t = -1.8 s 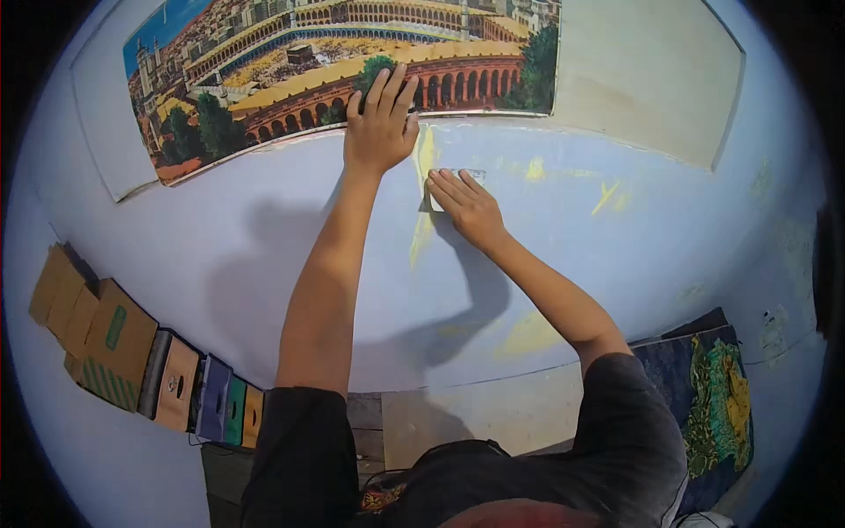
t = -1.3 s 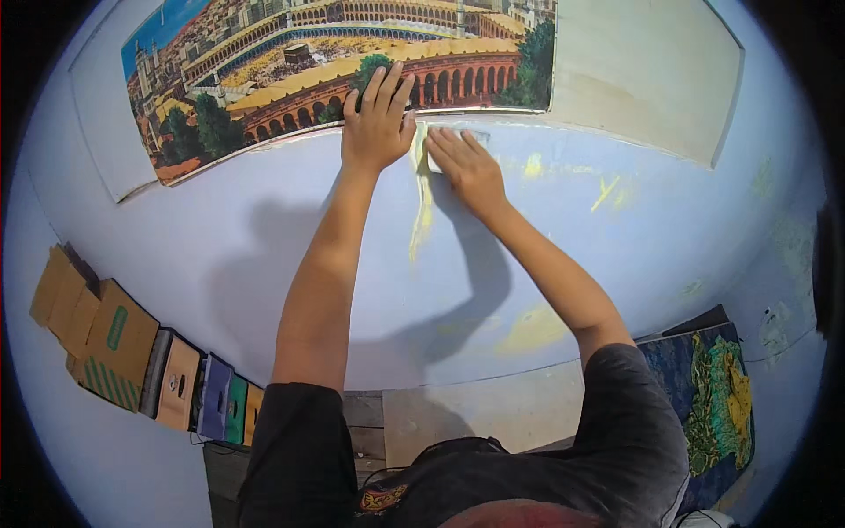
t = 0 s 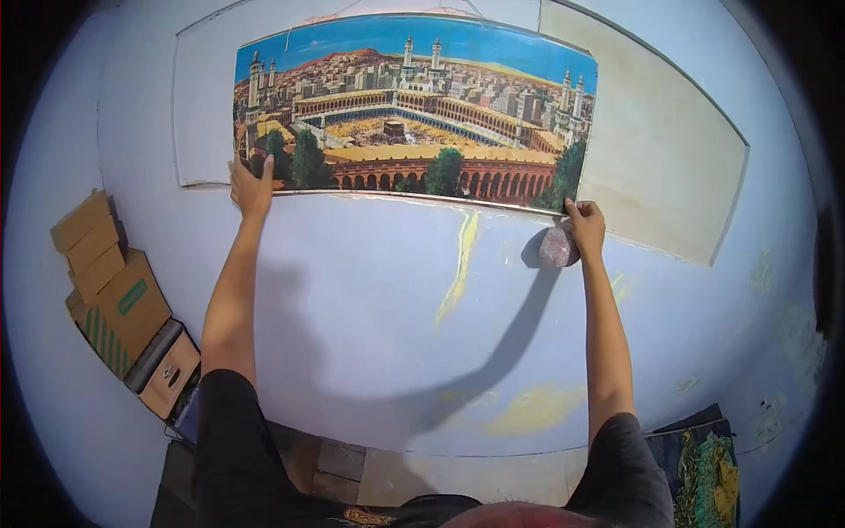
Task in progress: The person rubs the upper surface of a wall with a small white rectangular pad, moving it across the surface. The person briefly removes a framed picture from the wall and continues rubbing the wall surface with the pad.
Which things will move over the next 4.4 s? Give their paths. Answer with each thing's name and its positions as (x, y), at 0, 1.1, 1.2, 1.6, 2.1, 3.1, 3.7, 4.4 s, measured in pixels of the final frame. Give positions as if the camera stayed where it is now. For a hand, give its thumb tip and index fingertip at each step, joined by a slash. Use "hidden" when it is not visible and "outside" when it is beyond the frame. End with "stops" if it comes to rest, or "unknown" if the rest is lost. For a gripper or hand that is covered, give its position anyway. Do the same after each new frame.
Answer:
framed picture of Mecca: (412, 112) (410, 112) (413, 114) (412, 130) (409, 175) (413, 254) (330, 249) (254, 282)
small white sanding pad: (557, 247) (558, 244) (560, 247) (557, 268) (561, 299) (664, 187) (469, 287) (350, 384)
left hand: (272, 157)/(235, 157) (266, 149)/(228, 152) (266, 152)/(228, 155) (237, 167)/(244, 169) (221, 203)/(237, 220) (204, 252)/(228, 258) (221, 266)/(243, 296) (195, 216)/(194, 243)
right hand: (567, 198)/(574, 210) (567, 196)/(574, 213) (570, 199)/(575, 215) (572, 220)/(573, 229) (571, 257)/(576, 266) (635, 159)/(634, 151) (432, 267)/(434, 259) (326, 359)/(328, 348)

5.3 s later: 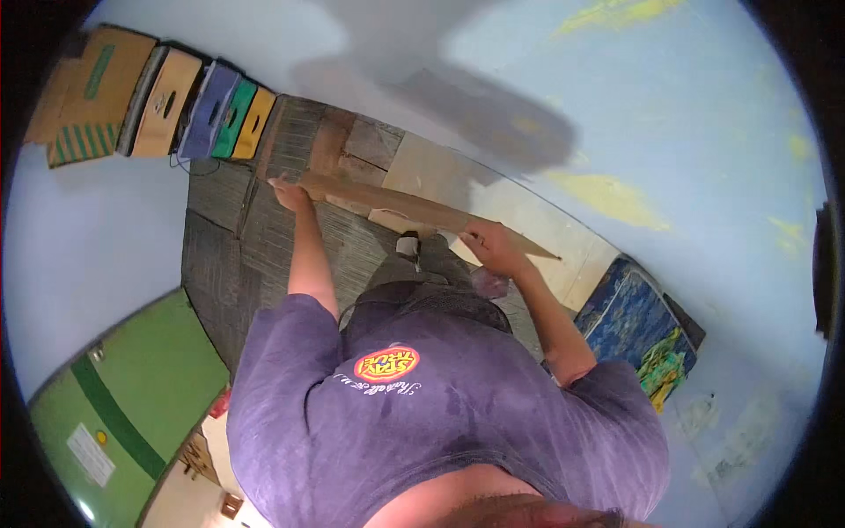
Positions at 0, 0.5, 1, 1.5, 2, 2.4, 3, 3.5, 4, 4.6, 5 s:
framed picture of Mecca: (416, 211) (439, 221) (411, 198) (382, 183) (401, 163) (394, 169) (395, 166) (400, 157) (390, 165) stops
small white sanding pad: (490, 282) (498, 266) (469, 251) (403, 198) (396, 175) (397, 178) (402, 177) (405, 159) (395, 213) (434, 230) (489, 257)
left hand: (271, 182)/(289, 181) (458, 217)/(465, 228) (404, 196)/(411, 199) (343, 140)/(345, 144) (343, 125)/(346, 129) (341, 128)/(343, 133) (346, 121)/(350, 124) (358, 101)/(365, 109) (362, 200)/(370, 202) (428, 227)/(433, 221) (485, 253)/(488, 248)
right hand: (461, 237)/(468, 237) (464, 232)/(467, 230) (439, 226)/(444, 232) (388, 172)/(390, 172) (383, 151)/(388, 152) (382, 158)/(388, 158) (388, 156)/(390, 156) (399, 133)/(402, 128) (401, 182)/(401, 180) (449, 225)/(433, 221) (498, 255)/(491, 246)

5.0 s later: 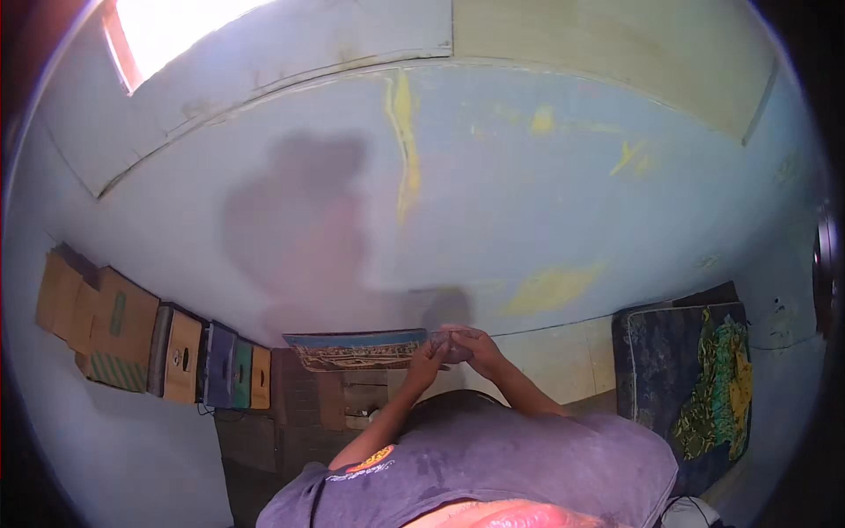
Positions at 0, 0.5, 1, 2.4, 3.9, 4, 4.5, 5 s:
small white sanding pad: (450, 346) (526, 227) (501, 155) (473, 95) (479, 102) (465, 110) (466, 164) (447, 167)
left hand: (444, 345)/(448, 341) (412, 232)/(403, 206) (410, 96)/(422, 51) (400, 100)/(408, 56) (387, 106)/(390, 60) stops
right hand: (454, 334)/(442, 330) (520, 233)/(512, 217) (505, 167)/(483, 141) (486, 124)/(452, 91) (488, 110)/(459, 73) (482, 126)/(453, 88) (480, 175)/(443, 165) (463, 174)/(430, 166)

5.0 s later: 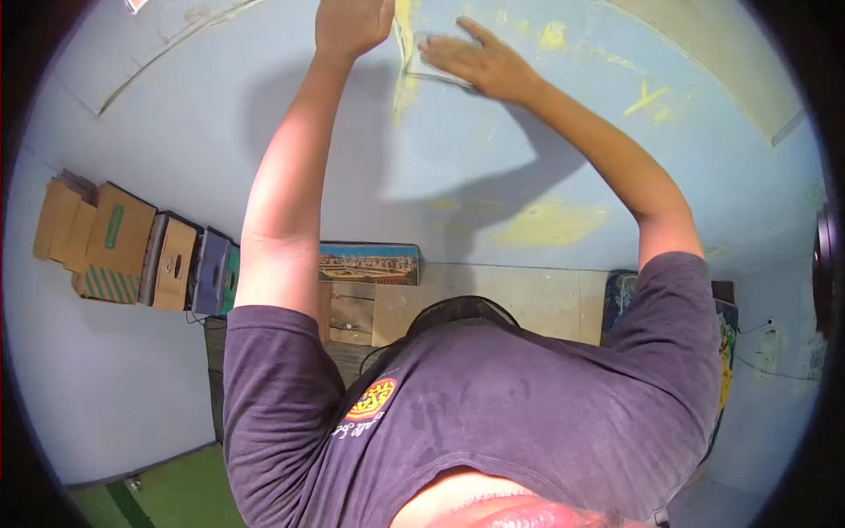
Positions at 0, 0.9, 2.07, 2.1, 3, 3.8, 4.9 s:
small white sanding pad: (442, 59) (436, 79) (468, 111) (474, 96) (490, 113) (493, 142) (508, 117)
right hand: (460, 69)/(423, 54) (457, 87)/(422, 72) (488, 125)/(460, 116) (496, 110)/(467, 99) (508, 119)/(481, 109) (505, 152)/(480, 138) (523, 133)/(498, 113)

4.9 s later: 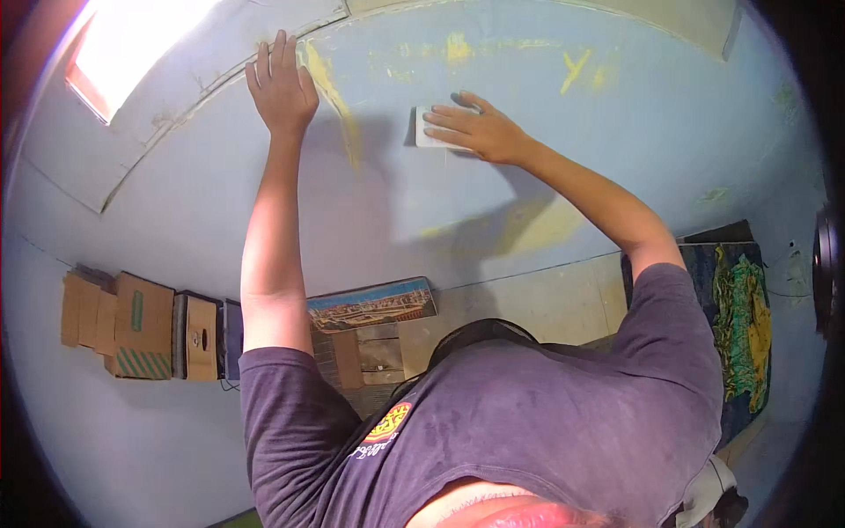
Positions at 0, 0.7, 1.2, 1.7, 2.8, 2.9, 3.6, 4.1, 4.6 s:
small white sanding pad: (444, 128) (402, 49) (399, 88) (378, 86) (402, 154) (409, 171) (487, 272) (483, 301) (481, 285)
right hand: (465, 138)/(431, 128) (422, 61)/(381, 47) (430, 95)/(382, 94) (395, 95)/(355, 86) (416, 164)/(386, 155) (425, 183)/(400, 172) (507, 261)/(493, 259) (494, 290)/(484, 291) (497, 273)/(496, 272)

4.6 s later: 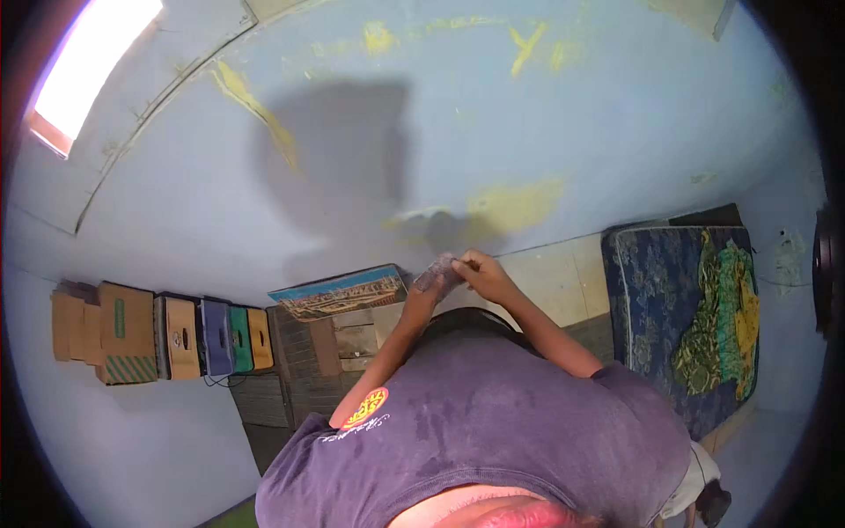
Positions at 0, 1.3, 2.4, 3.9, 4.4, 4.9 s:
small white sanding pad: (438, 276) (348, 118) (371, 125) (305, 10) (364, 117) (252, 52)
left hand: (443, 274)/(446, 269) (368, 129)/(355, 104) (388, 138)/(373, 111) (339, 25)/outside (380, 127)/(367, 104) (285, 65)/(261, 43)
right hand: (455, 262)/(456, 261) outside outside stops

